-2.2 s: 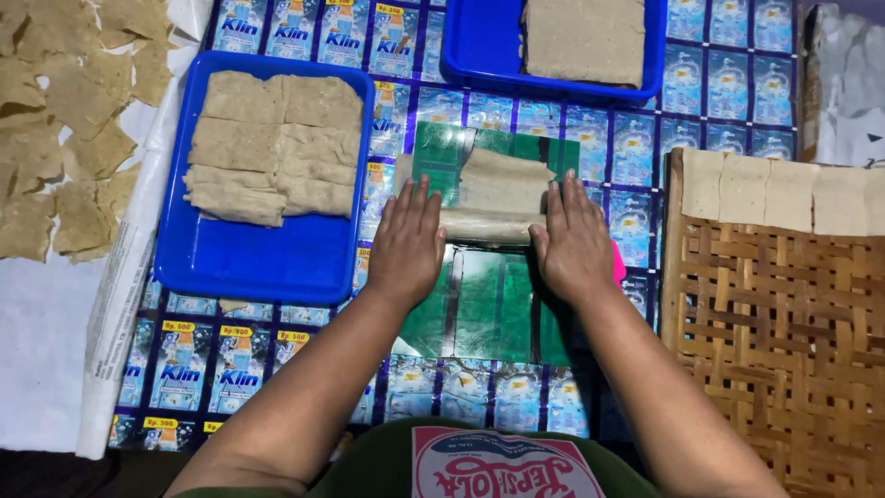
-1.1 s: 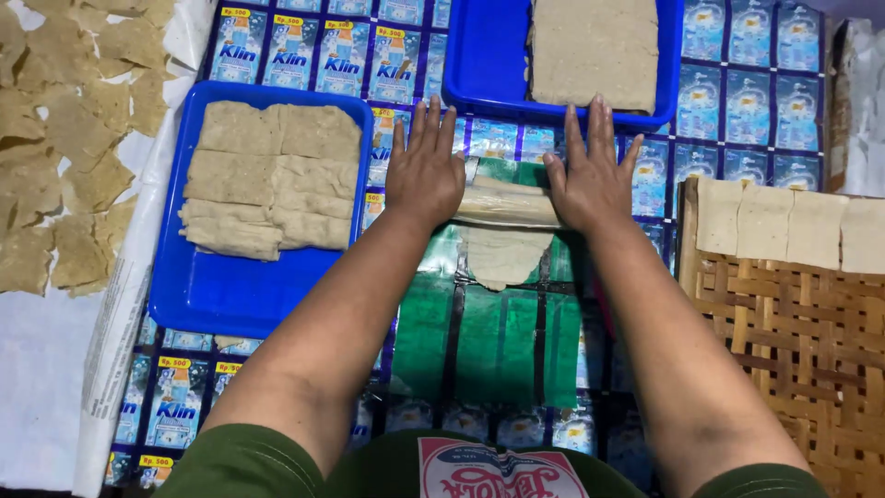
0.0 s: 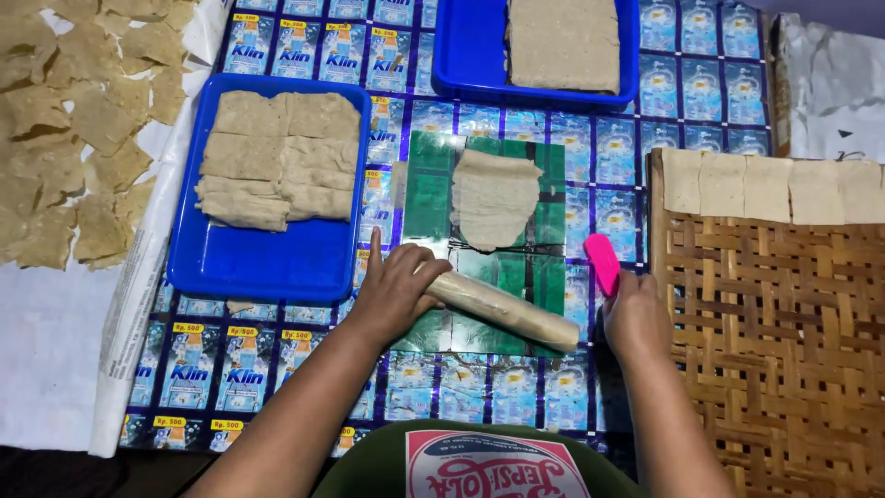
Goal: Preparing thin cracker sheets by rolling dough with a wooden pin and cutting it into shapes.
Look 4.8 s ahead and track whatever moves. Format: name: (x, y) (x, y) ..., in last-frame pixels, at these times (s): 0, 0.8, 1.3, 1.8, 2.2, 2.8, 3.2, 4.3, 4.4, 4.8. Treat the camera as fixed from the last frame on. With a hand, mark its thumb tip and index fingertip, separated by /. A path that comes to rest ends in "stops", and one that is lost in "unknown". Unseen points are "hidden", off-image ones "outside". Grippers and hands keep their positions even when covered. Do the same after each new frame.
wooden rolling pin: (487, 303) (477, 315) (477, 315) (477, 315) (477, 315) (480, 294) (484, 225) (483, 226) (482, 212) (486, 174)
pink plastic spatula: (607, 274) (524, 248) (533, 227) (618, 242) (618, 258) (599, 241) stops
rolled dough sheet: (495, 199) (495, 199) (489, 186) (496, 185) (497, 182) (482, 167) stops
left hand: (439, 305)/(446, 267) (479, 271)/(466, 248) (485, 261)/(489, 240) (510, 242)/(508, 236) (512, 231)/(508, 227) (465, 223)/(457, 203) (448, 215)/(444, 188) (439, 216)/(435, 184) (439, 191)/(435, 161) (432, 106)/(417, 77)
right hand: (612, 303)/(622, 279) (545, 256)/(541, 256) (536, 245)/(534, 249) (615, 255)/(608, 256) (612, 292)/(617, 263) (514, 313)/(509, 273) (510, 250)/(527, 204) (520, 234)/(544, 186) (521, 204)/(544, 163) (534, 110)/(549, 73)

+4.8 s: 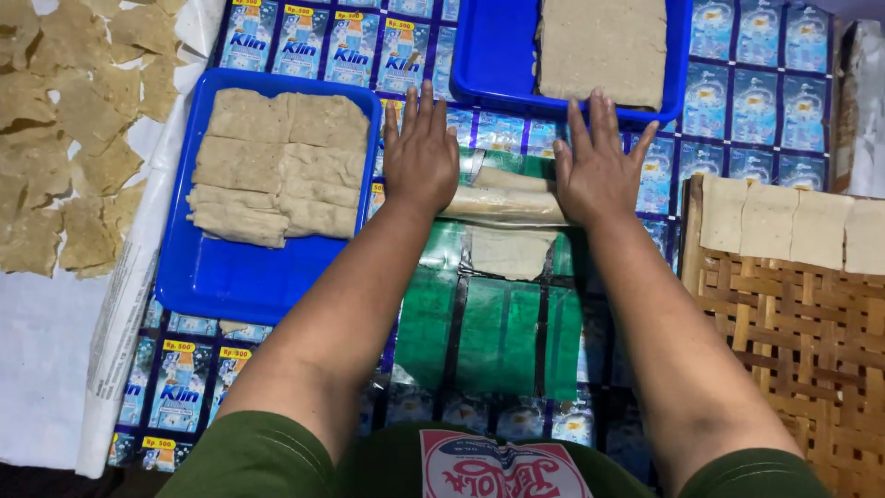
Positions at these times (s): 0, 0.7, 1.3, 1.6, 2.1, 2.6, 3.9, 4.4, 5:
wooden rolling pin: (506, 206) (497, 232) (497, 245) (505, 218) (508, 214) (505, 256) (435, 220) (432, 214) (427, 214)
pink plastic spatula: (643, 325) (643, 325) (643, 325) (643, 325) (643, 325) (643, 325) (547, 308) (542, 267) (489, 277)
left hand: (452, 132)/(436, 100) (448, 199)/(446, 168) (468, 243)/(455, 199) (471, 176)/(456, 139) (474, 172)/(463, 132) (461, 270)/(457, 230) (439, 289)/(446, 266) (435, 288)/(443, 263) (431, 289)/(438, 264)
right hand: (561, 142)/(579, 101) (543, 203)/(556, 165) (539, 233)/(562, 191) (545, 170)/(565, 128) (547, 170)/(570, 127) (557, 272)/(571, 236) (550, 292)/(560, 296) (550, 257)/(560, 263) (510, 265)/(521, 268)

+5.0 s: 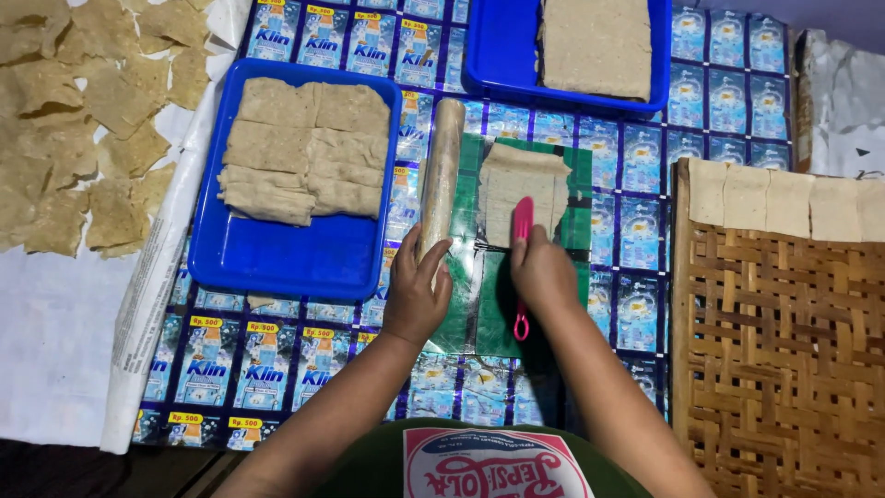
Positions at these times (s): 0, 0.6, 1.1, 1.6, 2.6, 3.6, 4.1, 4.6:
wooden rolling pin: (440, 191) (384, 193) (372, 167) (409, 189) (473, 214) (455, 202) (465, 212) (463, 222)
pink plastic spatula: (523, 242) (487, 253) (489, 203) (614, 228) (584, 206) (520, 196) (588, 243) (568, 250)
right hand: (520, 243)/(529, 248) (488, 258)/(498, 263) (491, 209)/(502, 213) (619, 235)/(616, 229) (580, 207)/(582, 203) (522, 198)/(522, 195) (596, 251)/(592, 244) (576, 260)/(573, 253)

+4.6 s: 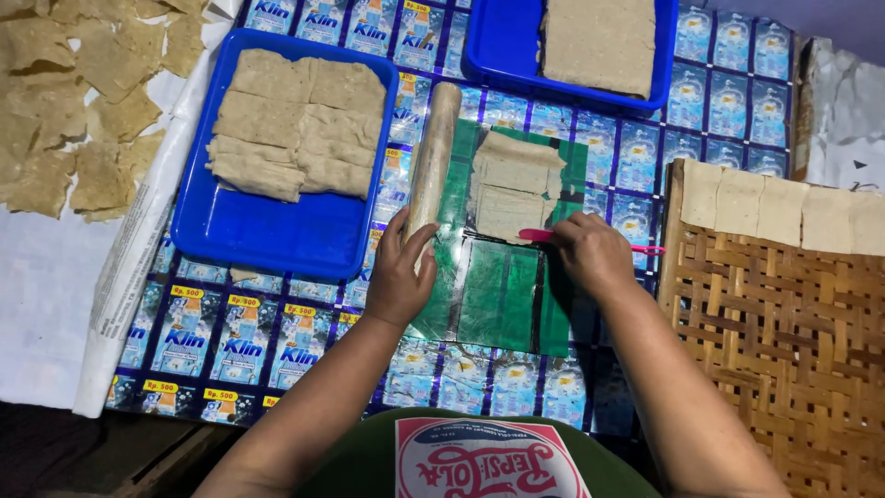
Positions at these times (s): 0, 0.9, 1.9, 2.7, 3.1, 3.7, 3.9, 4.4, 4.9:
pink plastic spatula: (556, 238) (588, 267) (574, 224) (575, 230) (537, 245) (579, 267) (606, 285) (602, 278) (629, 276)
cut rectangular dough piece: (509, 213) (509, 213) (509, 213) (509, 213) (502, 212) (465, 218) (459, 231) (516, 275) (752, 341)
left hand: (429, 251)/(439, 226) (431, 250)/(441, 226) (432, 250)/(443, 224) (503, 222)/(510, 209) (482, 189)/(504, 207) (452, 201)/(453, 194) (454, 214)/(461, 210) (509, 241)/(512, 243) (693, 331)/(694, 306)
right hand: (564, 250)/(562, 243) (586, 281)/(568, 256) (572, 232)/(582, 236) (574, 229)/(580, 240) (558, 270)/(547, 240) (573, 283)/(593, 254) (555, 252)/(556, 231) (582, 263)/(547, 260) (814, 354)/(788, 335)

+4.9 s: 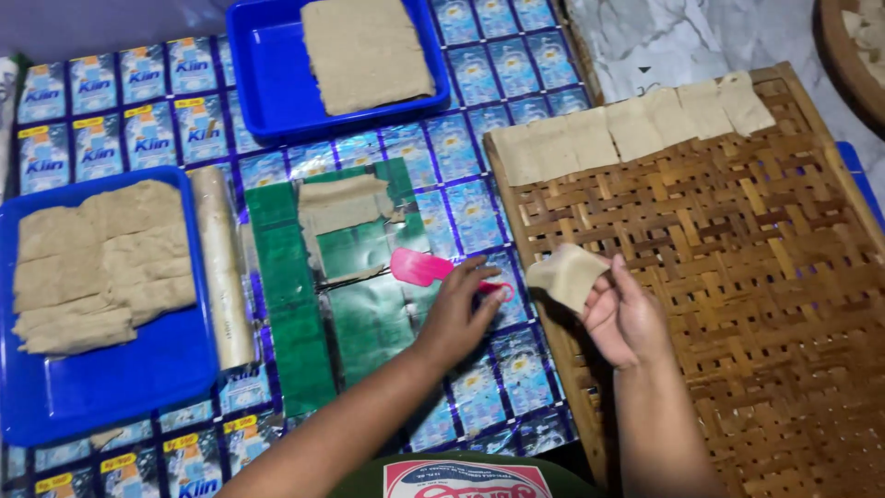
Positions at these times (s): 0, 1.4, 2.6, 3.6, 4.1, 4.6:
pink plastic spatula: (442, 273) (460, 252) (460, 252) (424, 264) (359, 202) (417, 234)
cut rectangular dough piece: (567, 275) (803, 66) (812, 61) hidden hidden hidden
left hand: (503, 297)/(500, 273) (555, 309)/(540, 271) (555, 294)/(551, 259) (332, 352)/(310, 320) (330, 351)/(304, 317) (326, 344)/(310, 312)
right hand: (619, 261)/(594, 256) (824, 84)/(820, 74) (791, 133)/(804, 121) (417, 258)/(423, 255) (366, 215)/(360, 190) (410, 245)/(393, 246)

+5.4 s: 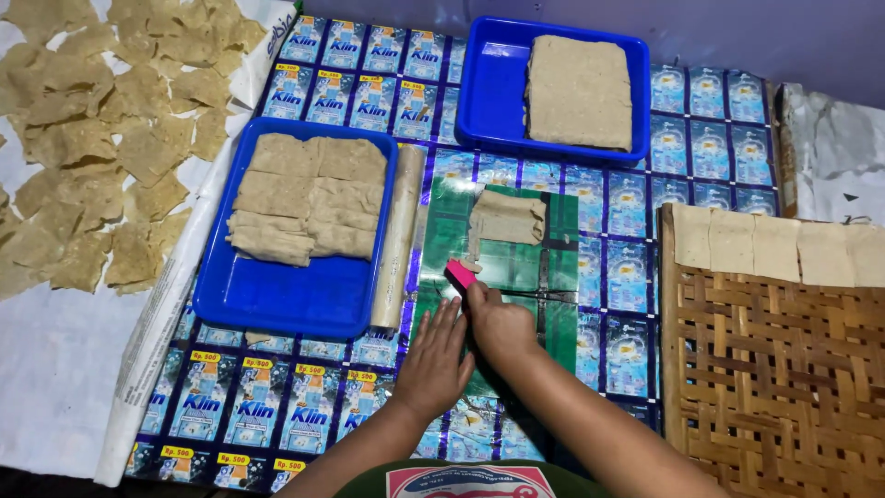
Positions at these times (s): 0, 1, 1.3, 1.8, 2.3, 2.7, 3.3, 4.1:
wooden rolling pin: (398, 238) (398, 238) (398, 238) (398, 238) (400, 244) (481, 291) (499, 229) (496, 237)
pink plastic spatula: (472, 285) (589, 229) (544, 199) (580, 247) (605, 313) hidden hidden hidden
rolled dough sheet: (507, 220) (507, 220) (507, 220) (499, 225) (500, 239) stops
left hand: (470, 355)/(462, 311) (459, 249)/(475, 231) (485, 201)/(491, 190) (452, 255)/(468, 234) (412, 298)/(379, 259) (440, 323)/(450, 278) (464, 201)/(447, 206) (443, 206)/(447, 179)
right hand: (478, 304)/(484, 285) (589, 232)/(603, 238) (544, 209)/(554, 211) (580, 269)/(583, 255) (577, 348)/(602, 313) (578, 276)/(577, 254) (550, 207)/(559, 222) (550, 209)/(547, 178)

